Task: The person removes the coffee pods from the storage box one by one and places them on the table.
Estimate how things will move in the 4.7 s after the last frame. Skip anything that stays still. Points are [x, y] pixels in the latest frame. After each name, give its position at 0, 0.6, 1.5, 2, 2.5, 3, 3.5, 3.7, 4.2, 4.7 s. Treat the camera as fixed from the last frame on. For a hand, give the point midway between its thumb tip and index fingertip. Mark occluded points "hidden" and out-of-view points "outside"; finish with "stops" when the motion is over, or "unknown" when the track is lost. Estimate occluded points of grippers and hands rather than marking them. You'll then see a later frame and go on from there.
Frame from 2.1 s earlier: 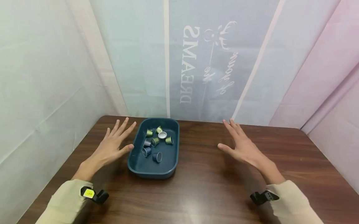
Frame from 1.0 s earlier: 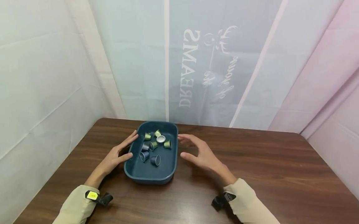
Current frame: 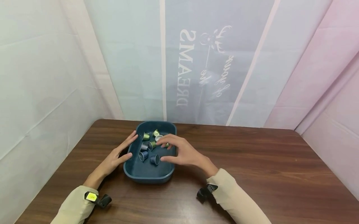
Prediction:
dark blue coffee pod: [155, 160] [155, 160] [155, 160] [157, 161] [157, 163] [160, 156] [171, 146] [174, 142] [182, 137] [189, 138]
right hand: [161, 153] [158, 161] [156, 165] [155, 166] [156, 167] [158, 159] [169, 149] [173, 144] [181, 138] [189, 138]

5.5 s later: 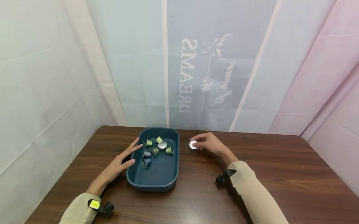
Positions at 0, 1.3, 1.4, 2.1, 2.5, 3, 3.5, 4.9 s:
right hand: [194, 144] [196, 140] [196, 139] [185, 138] [172, 143] [159, 153] [153, 158] [147, 165]

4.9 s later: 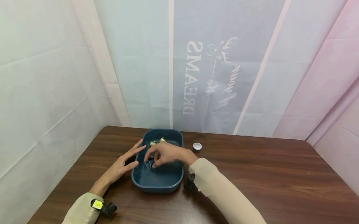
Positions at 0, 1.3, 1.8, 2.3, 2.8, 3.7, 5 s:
dark blue coffee pod: [150, 164] [150, 168] [150, 166] [153, 159] [161, 149] [182, 140] [208, 144]
right hand: [150, 166] [150, 171] [150, 169] [154, 161] [163, 152] [185, 143] [211, 147]

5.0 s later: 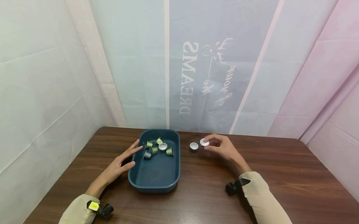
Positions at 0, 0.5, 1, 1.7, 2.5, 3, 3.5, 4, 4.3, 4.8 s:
right hand: [208, 146] [209, 150] [207, 152] [207, 151] [209, 150] [208, 147] [193, 142] [174, 146] [166, 149] [153, 156]

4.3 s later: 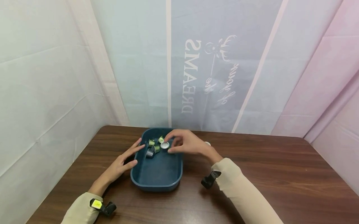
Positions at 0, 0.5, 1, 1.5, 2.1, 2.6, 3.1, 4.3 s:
right hand: [168, 148] [155, 155] [150, 158] [149, 158] [148, 157] [148, 159] [149, 164] [156, 156]

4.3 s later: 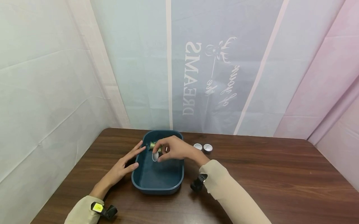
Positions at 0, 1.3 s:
gray-blue coffee pod: [156, 156] [198, 139]
right hand: [157, 159] [202, 142]

